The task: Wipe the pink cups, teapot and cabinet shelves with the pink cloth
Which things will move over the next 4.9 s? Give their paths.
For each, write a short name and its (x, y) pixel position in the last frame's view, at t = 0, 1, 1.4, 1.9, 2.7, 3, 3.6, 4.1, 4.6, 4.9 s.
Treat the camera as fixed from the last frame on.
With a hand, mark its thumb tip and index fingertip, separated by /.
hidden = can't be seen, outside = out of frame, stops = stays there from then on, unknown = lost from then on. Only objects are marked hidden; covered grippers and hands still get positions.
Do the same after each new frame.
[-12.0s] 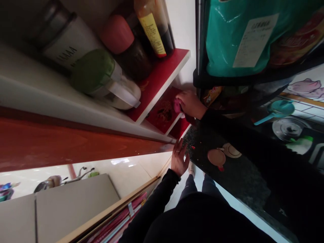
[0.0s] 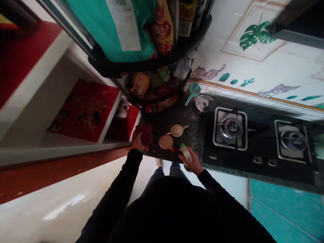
green and white spray bottle: (186, 157) (191, 171) (191, 164) (190, 160) (193, 155) (192, 156) (193, 160) (177, 156) (178, 155) (181, 154)
pink cup with red handle: (166, 142) (187, 141) (195, 140) stops
right hand: (180, 155)/(180, 150) (185, 167)/(187, 161) (187, 157)/(189, 154) (189, 149)/(191, 149) (193, 143)/(194, 146) (190, 146)/(192, 147) (192, 149)/(193, 151) (172, 149)/(174, 147) (173, 146)/(175, 147) (176, 144)/(178, 144)

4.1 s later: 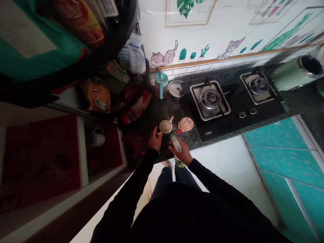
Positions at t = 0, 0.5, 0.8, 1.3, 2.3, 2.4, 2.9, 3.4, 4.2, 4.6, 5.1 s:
green and white spray bottle: (177, 150) (177, 149) (179, 146) (179, 145) (182, 143) (182, 144) (180, 146) (181, 146) (174, 147) (172, 145) (175, 140)
left hand: (162, 134)/(157, 127) (164, 135)/(159, 128) (164, 135)/(159, 127) (156, 131)/(161, 126) (154, 127)/(160, 124) (152, 128)/(158, 124) (156, 135)/(158, 131) (158, 135)/(158, 130) (162, 136)/(163, 136) (164, 139)/(166, 137) (161, 139)/(162, 137)
right hand: (169, 147)/(170, 144) (169, 144)/(171, 143) (171, 139)/(173, 139) (170, 139)/(172, 138) (171, 137)/(174, 137) (172, 139)/(174, 138) (172, 141)/(174, 140) (173, 139)/(175, 140) (167, 143)/(170, 142) (163, 140)/(165, 138) (165, 134)/(168, 133)

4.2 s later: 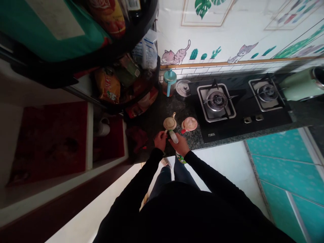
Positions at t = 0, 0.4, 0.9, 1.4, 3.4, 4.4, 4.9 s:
dark pink cloth: (138, 138) (138, 138) (138, 138) (138, 138) (131, 138) (125, 162) (146, 166)
green and white spray bottle: (176, 144) (175, 142) (179, 137) (182, 141) (174, 113) stops
small beige teapot: (170, 124) (170, 123) (166, 127) (162, 127) (161, 132) stops
left hand: (165, 133)/(166, 133) (166, 136)/(169, 135) (163, 136)/(165, 134) (156, 121)/(162, 121) (105, 133)/(113, 127) (84, 184)/(85, 167) (139, 180)/(137, 170)
right hand: (170, 140)/(172, 139) (166, 136)/(168, 134) (169, 130)/(171, 129) (172, 134)/(174, 134) (138, 145)/(135, 137) (142, 147)/(138, 153) (139, 158)/(139, 162)

